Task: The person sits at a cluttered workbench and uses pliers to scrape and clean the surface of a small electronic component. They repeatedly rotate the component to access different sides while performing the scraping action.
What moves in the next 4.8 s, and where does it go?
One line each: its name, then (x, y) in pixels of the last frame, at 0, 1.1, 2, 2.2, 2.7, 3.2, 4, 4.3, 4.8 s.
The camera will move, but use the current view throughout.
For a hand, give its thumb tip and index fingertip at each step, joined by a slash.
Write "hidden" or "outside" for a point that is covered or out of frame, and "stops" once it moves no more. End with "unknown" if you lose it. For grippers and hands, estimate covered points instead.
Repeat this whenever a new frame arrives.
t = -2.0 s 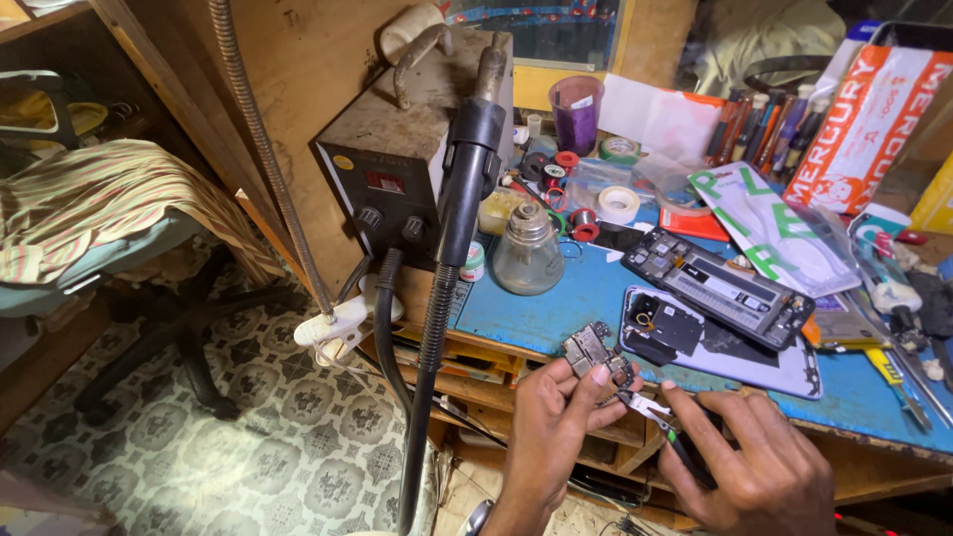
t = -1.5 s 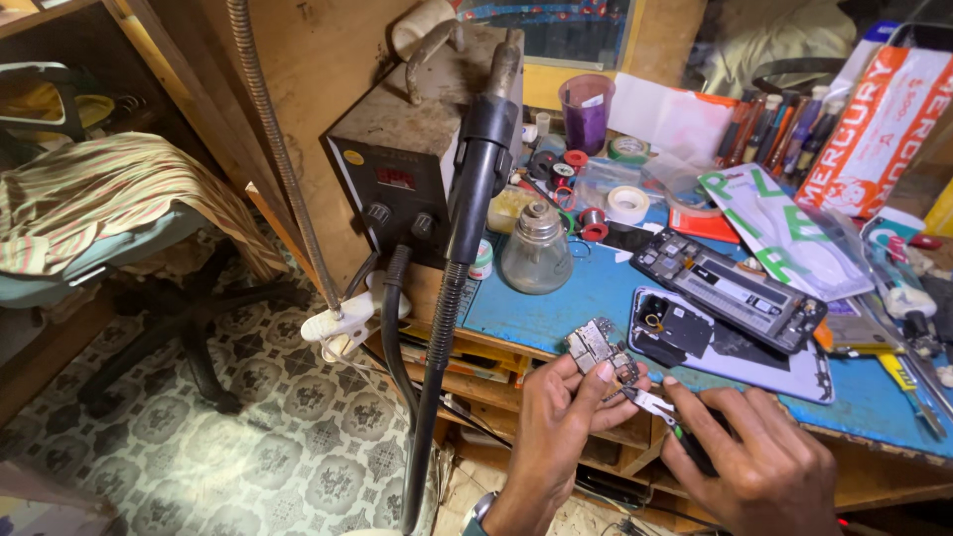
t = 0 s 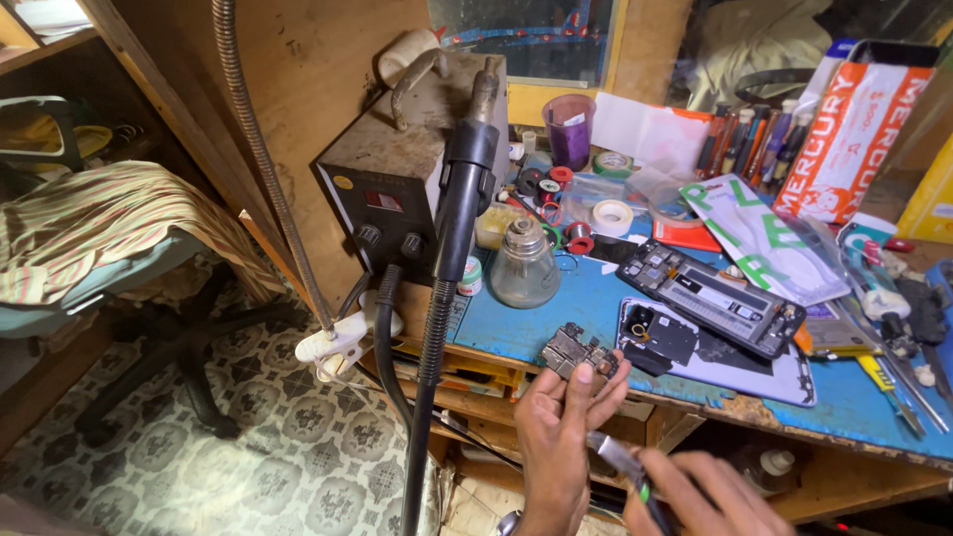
small phone circuit board: (578, 356) (590, 367) (596, 368) (598, 368) (596, 372) (601, 374) (601, 372) (604, 375) (609, 376)
black and green handled pliers: (640, 485) (679, 448) (681, 445) (680, 447) (690, 451) (690, 458) stops
left hand: (582, 364)/(601, 353) (594, 374)/(615, 361) (601, 378)/(622, 367) (605, 378)/(625, 368) (590, 377)/(615, 365) (586, 379)/(615, 369) (602, 380)/(624, 372) (607, 382)/(628, 375) (612, 386)/(632, 377)
right hand: (643, 478)/(653, 443) (678, 461)/(676, 401) (682, 462)/(675, 399) (681, 465)/(672, 402) (693, 466)/(687, 403) (692, 470)/(688, 406) (700, 469)/(691, 402) (711, 473)/(690, 406) (706, 474)/(683, 404)

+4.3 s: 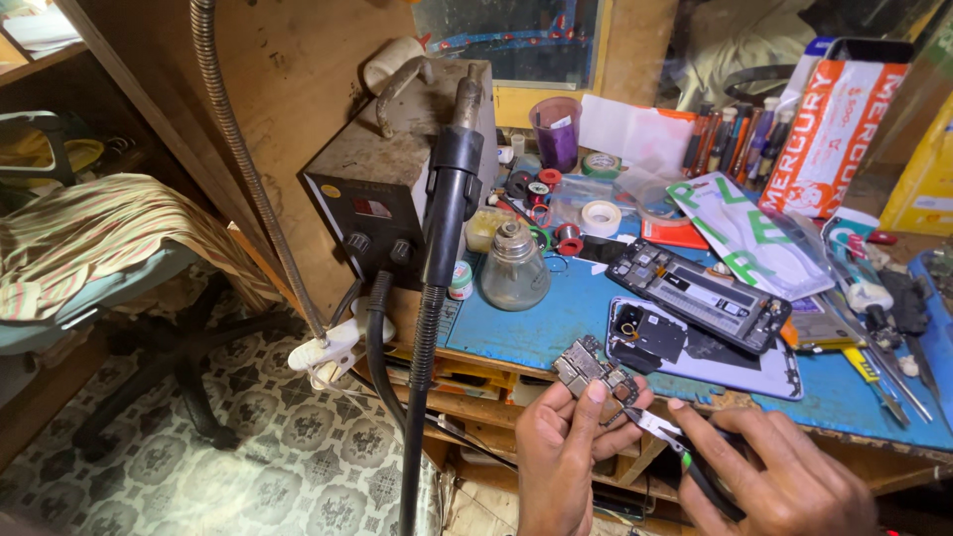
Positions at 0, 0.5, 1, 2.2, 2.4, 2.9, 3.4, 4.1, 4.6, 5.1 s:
small phone circuit board: (596, 374) (600, 375) (601, 377) (593, 372) (594, 373) (591, 372) (610, 382) (624, 396) (649, 427) (590, 377)
left hand: (598, 381)/(619, 373) (603, 385)/(624, 375) (607, 386)/(626, 376) (594, 379)/(613, 365) (597, 382)/(615, 367) (595, 382)/(614, 366) (615, 390)/(632, 380) (627, 407)/(634, 382) (628, 412)/(638, 381) (595, 382)/(612, 370)
right hand: (703, 470)/(682, 403) (699, 470)/(675, 402) (695, 470)/(688, 419) (679, 465)/(676, 405) (678, 466)/(675, 406) (676, 465)/(677, 404) (689, 470)/(689, 417) (685, 471)/(688, 434) (670, 467)/(660, 459) (690, 477)/(698, 423)

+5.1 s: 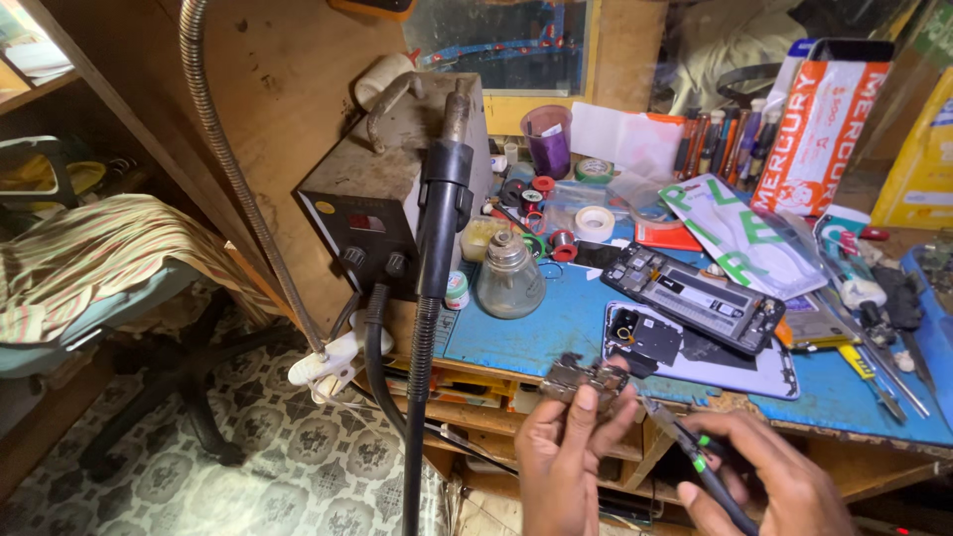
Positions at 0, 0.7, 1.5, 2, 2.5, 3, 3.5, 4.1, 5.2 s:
small phone circuit board: (584, 384) (582, 375) (590, 378) (591, 378) (590, 380) (604, 390) (589, 381) (580, 379) (581, 376)
black and green handled pliers: (697, 453) (689, 448) (685, 453) (684, 452) (683, 452) (698, 460) (675, 478) (671, 446) (666, 438)
left hand: (588, 389)/(605, 377) (590, 387)/(600, 369) (598, 389)/(611, 380) (599, 392)/(613, 381) (600, 394)/(613, 383) (614, 409)/(626, 397) (595, 394)/(606, 380) (589, 385)/(605, 381) (592, 387)/(603, 380)
right hand: (687, 482)/(693, 427) (685, 463)/(680, 398) (691, 467)/(679, 403) (693, 471)/(679, 403) (692, 471)/(677, 403) (695, 474)/(687, 422) (670, 482)/(672, 444) (676, 457)/(670, 401) (670, 447)/(660, 396)

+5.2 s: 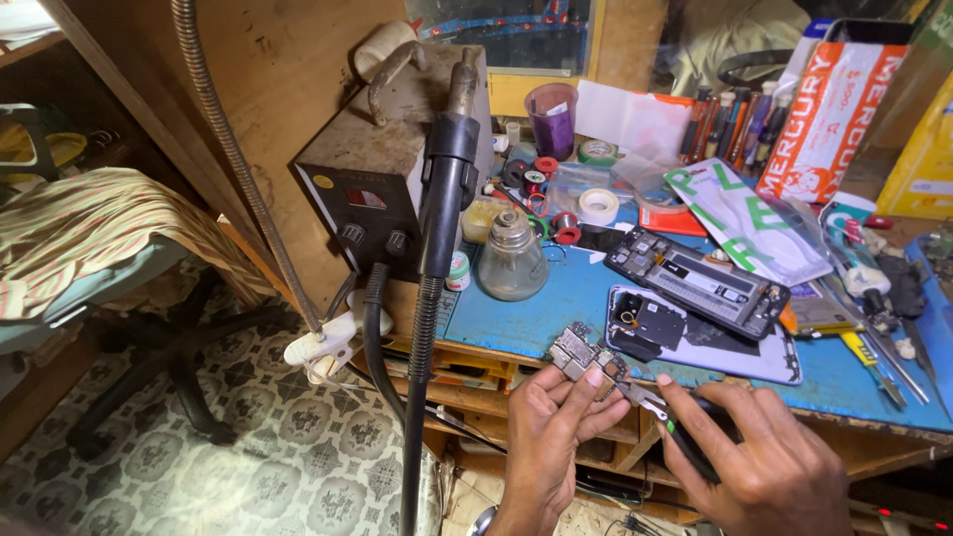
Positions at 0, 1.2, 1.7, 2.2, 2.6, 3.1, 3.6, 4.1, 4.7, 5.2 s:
small phone circuit board: (585, 359) (595, 362) (593, 366) (594, 361) (586, 382) (592, 385) (595, 392) (600, 393) (582, 387) (607, 395)
black and green handled pliers: (672, 421) (710, 423) (689, 435) (692, 436) (676, 428) (687, 424) (691, 427) (691, 426) (636, 483) (719, 422)
left hand: (597, 370)/(607, 364) (605, 378)/(617, 367) (593, 372)/(611, 369) (601, 371)/(613, 362) (610, 381)/(595, 361) (611, 381)/(619, 355) (621, 391)/(625, 364) (628, 395)/(634, 370) (595, 376)/(602, 367) (626, 392)/(626, 368)
right hand: (675, 430)/(666, 380) (693, 435)/(700, 395) (689, 456)/(690, 398) (688, 457)/(692, 402) (664, 444)/(682, 399) (676, 434)/(696, 387) (685, 434)/(704, 385) (689, 432)/(703, 384) (672, 480)/(653, 440) (708, 429)/(722, 371)

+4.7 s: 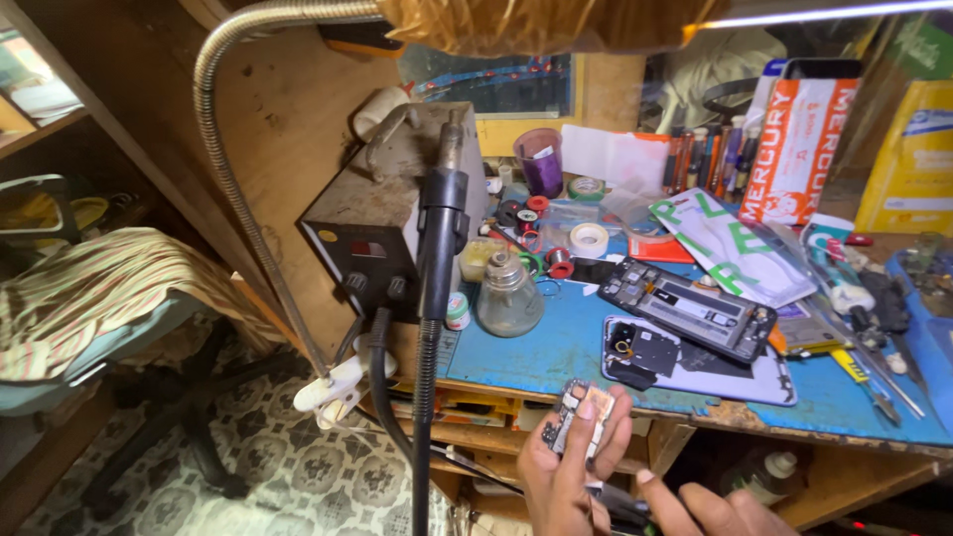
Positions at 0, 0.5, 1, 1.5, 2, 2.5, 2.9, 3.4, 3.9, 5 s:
small phone circuit board: (581, 418) (605, 425) (601, 424) (604, 426) (607, 434) (609, 426) (594, 415) (585, 406) (588, 406) (680, 491)
black and green handled pliers: (643, 514) (711, 445) (687, 450) (687, 449) (693, 452) (688, 466) (753, 444) (779, 440) (707, 458) (850, 321)
left hand: (592, 407)/(600, 397) (623, 421)/(622, 397) (620, 423)/(623, 391) (623, 424)/(626, 392) (631, 430)/(637, 400) (621, 423)/(624, 392) (616, 426)/(602, 398) (605, 417)/(603, 398) (603, 409)/(593, 380) (657, 481)/(654, 457)
right hand: (679, 509)/(656, 469) (703, 453)/(710, 395) (682, 456)/(682, 399) (683, 455)/(680, 397) (692, 456)/(685, 405) (695, 460)/(683, 418) (738, 473)/(743, 403) (793, 469)/(764, 416) (727, 483)/(710, 420) (825, 346)/(856, 304)

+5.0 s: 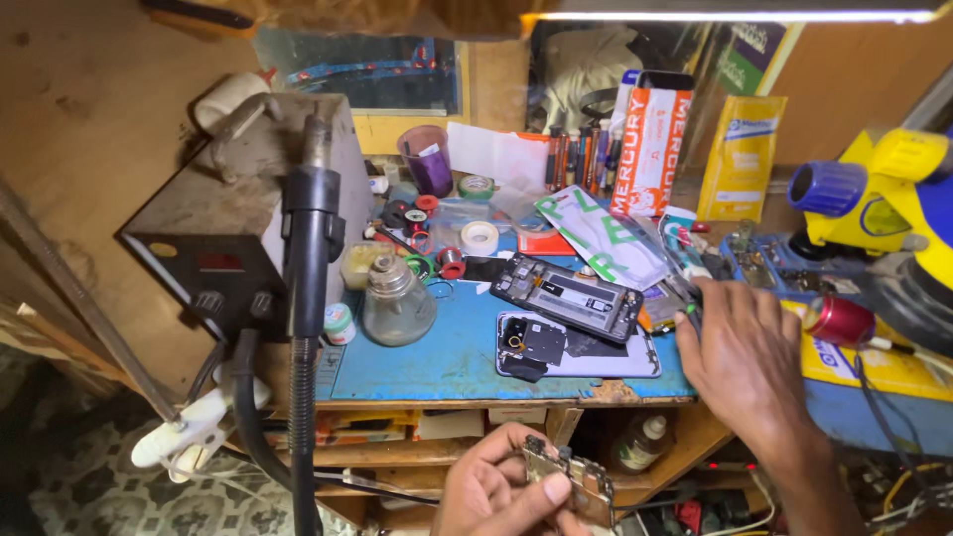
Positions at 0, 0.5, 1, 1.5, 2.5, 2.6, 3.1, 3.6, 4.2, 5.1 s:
small phone circuit board: (570, 478) (539, 404) (547, 410) (551, 432) (564, 442) (564, 443) (550, 434) (540, 428) (547, 446) (534, 422)
left hand: (549, 473)/(545, 448) (526, 409)/(532, 392) (557, 433)/(529, 380) (546, 433)/(539, 408) (566, 449)/(559, 406) (564, 448)/(558, 406) (546, 437)/(534, 395) (533, 427)/(523, 388) (542, 439)/(540, 401) (520, 420)/(520, 399)
right hand: (677, 320)/(696, 280) (649, 275)/(663, 238) (596, 425)/(581, 385) (585, 404)/(574, 386) (582, 420)/(588, 403) (580, 418)/(586, 403) (571, 417)/(571, 398) (581, 369)/(568, 337) (548, 418)/(550, 394) (578, 358)/(572, 331)

